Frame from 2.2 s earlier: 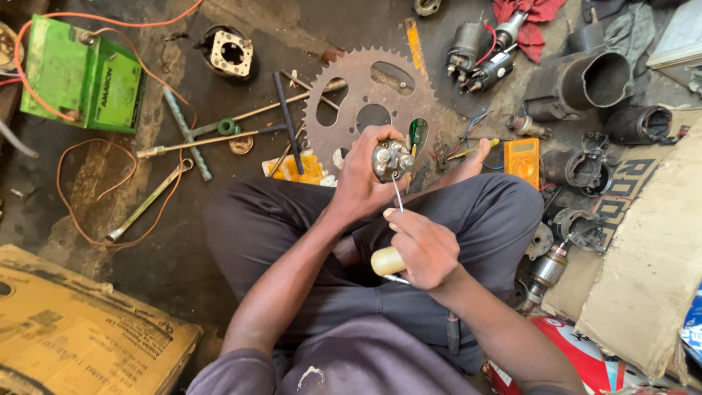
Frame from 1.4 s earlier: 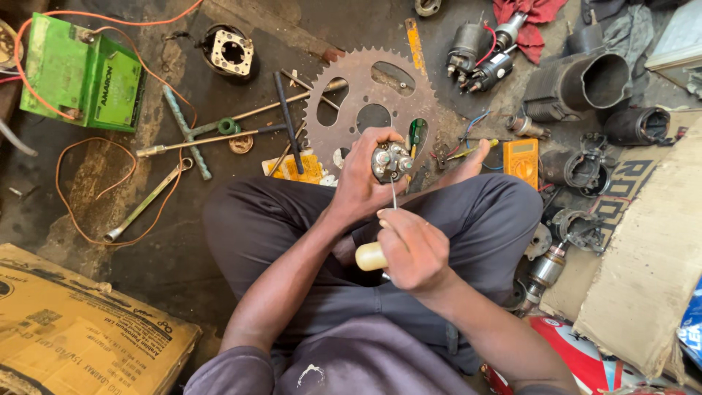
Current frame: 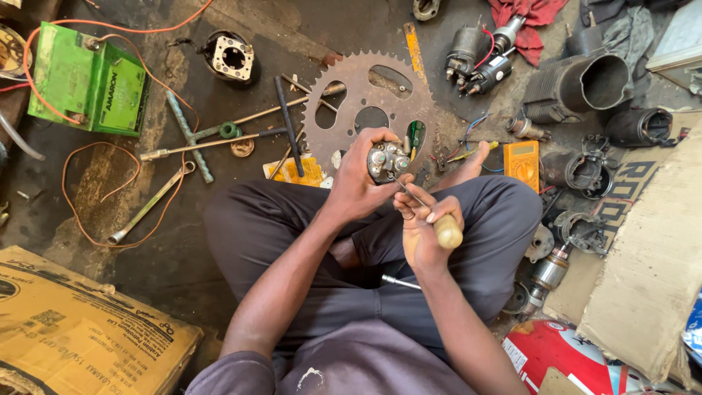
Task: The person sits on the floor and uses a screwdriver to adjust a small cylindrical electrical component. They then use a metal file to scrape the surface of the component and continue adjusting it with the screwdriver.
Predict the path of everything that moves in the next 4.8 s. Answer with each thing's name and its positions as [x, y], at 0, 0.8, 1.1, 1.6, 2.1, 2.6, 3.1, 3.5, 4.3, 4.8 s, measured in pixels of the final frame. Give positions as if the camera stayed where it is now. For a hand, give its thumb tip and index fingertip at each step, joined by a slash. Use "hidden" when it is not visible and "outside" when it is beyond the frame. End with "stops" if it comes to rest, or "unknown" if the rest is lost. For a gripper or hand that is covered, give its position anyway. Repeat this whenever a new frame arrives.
screwdriver with pale yellow handle: [434, 217] [446, 212] [437, 206] [445, 165] [424, 157] [350, 165] [317, 141] [454, 176] [449, 162] [455, 167]
left hand: [409, 178]/[392, 138] [406, 177]/[392, 140] [398, 178]/[392, 141] [395, 180]/[392, 144] [396, 181]/[391, 143] [394, 188]/[388, 155] [398, 185]/[391, 157] [395, 182]/[392, 140] stops
right hand: [423, 213]/[432, 213] [436, 202]/[447, 208] [428, 195]/[439, 201] [426, 167]/[433, 162] [421, 172]/[422, 165] [380, 168]/[363, 142] [350, 157]/[337, 127] [436, 170]/[456, 163] [420, 170]/[439, 160] [432, 172]/[441, 168]

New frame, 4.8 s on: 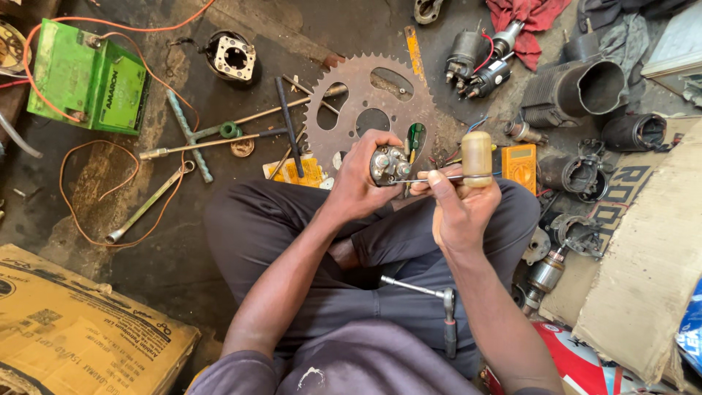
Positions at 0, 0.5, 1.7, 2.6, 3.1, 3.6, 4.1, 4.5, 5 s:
screwdriver with pale yellow handle: [458, 170] [460, 171] [438, 208] [395, 238] [430, 242] [480, 232] [464, 221] [459, 197] [457, 169]
left hand: [399, 180]/[395, 145] [400, 183]/[398, 144] [401, 180]/[395, 142] [401, 178]/[394, 141] [412, 193]/[393, 137] [416, 189]/[394, 136] [413, 188]/[393, 140] [408, 182]/[394, 140] [404, 182]/[394, 143]
right hand: [435, 175]/[444, 171] [435, 177]/[446, 172] [414, 202]/[423, 203] [387, 214]/[398, 215] [416, 222]/[425, 225] [457, 221]/[458, 220] [441, 211]/[440, 211] [435, 190]/[434, 195] [437, 171]/[437, 180]

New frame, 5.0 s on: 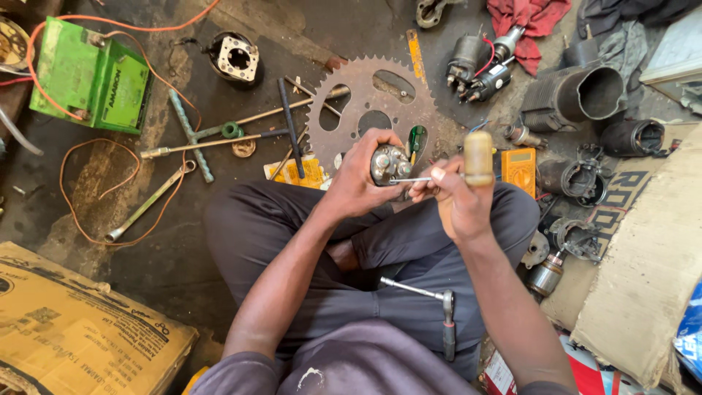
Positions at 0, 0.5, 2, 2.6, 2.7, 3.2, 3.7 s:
screwdriver with pale yellow handle: [460, 170] [395, 236] [453, 199] [452, 176] [455, 177] [475, 185] [499, 183]
left hand: [406, 182]/[397, 144] [412, 184]/[396, 141] [405, 178]/[393, 138] [402, 178]/[392, 138] [403, 179]/[394, 138] [416, 195]/[397, 139] [411, 181]/[397, 140]
right hand: [440, 172]/[440, 181] [390, 214]/[400, 217] [431, 190]/[428, 194] [434, 181]/[453, 155] [438, 183]/[444, 177] [454, 189]/[456, 198] [478, 176]/[474, 191]

